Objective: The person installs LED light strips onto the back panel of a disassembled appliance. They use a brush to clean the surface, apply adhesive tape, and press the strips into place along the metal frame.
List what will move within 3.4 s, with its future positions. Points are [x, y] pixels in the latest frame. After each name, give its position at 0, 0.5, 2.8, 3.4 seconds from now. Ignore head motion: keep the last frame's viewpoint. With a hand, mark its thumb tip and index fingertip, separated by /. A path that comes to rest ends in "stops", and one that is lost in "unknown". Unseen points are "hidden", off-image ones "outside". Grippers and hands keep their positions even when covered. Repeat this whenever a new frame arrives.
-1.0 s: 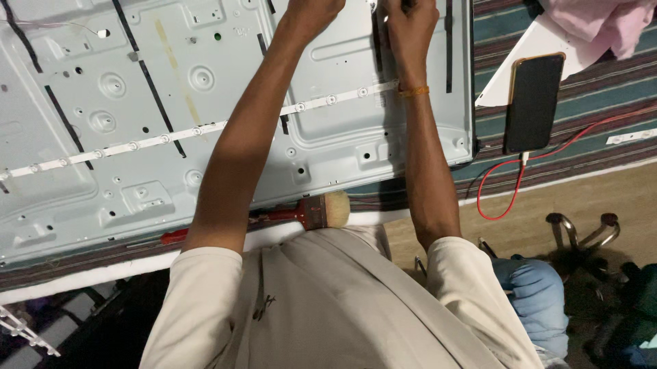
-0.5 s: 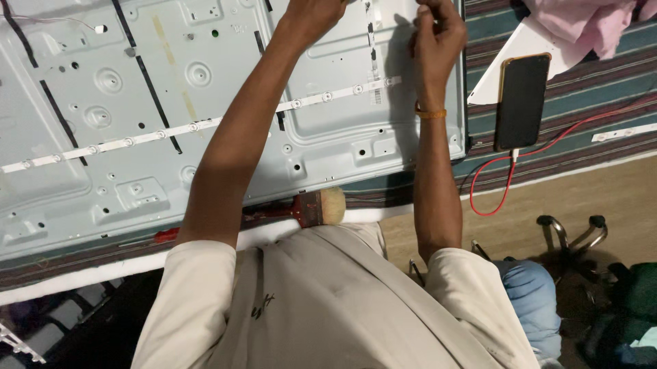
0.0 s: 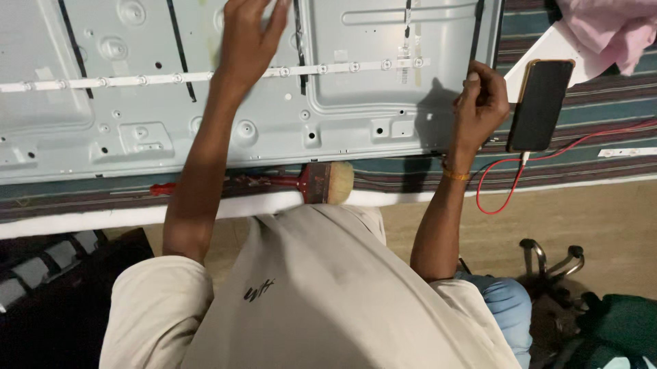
right hand: [475, 72]/[473, 64] [368, 100]/[362, 91] [189, 226]/[178, 223] [109, 218]/[116, 161]

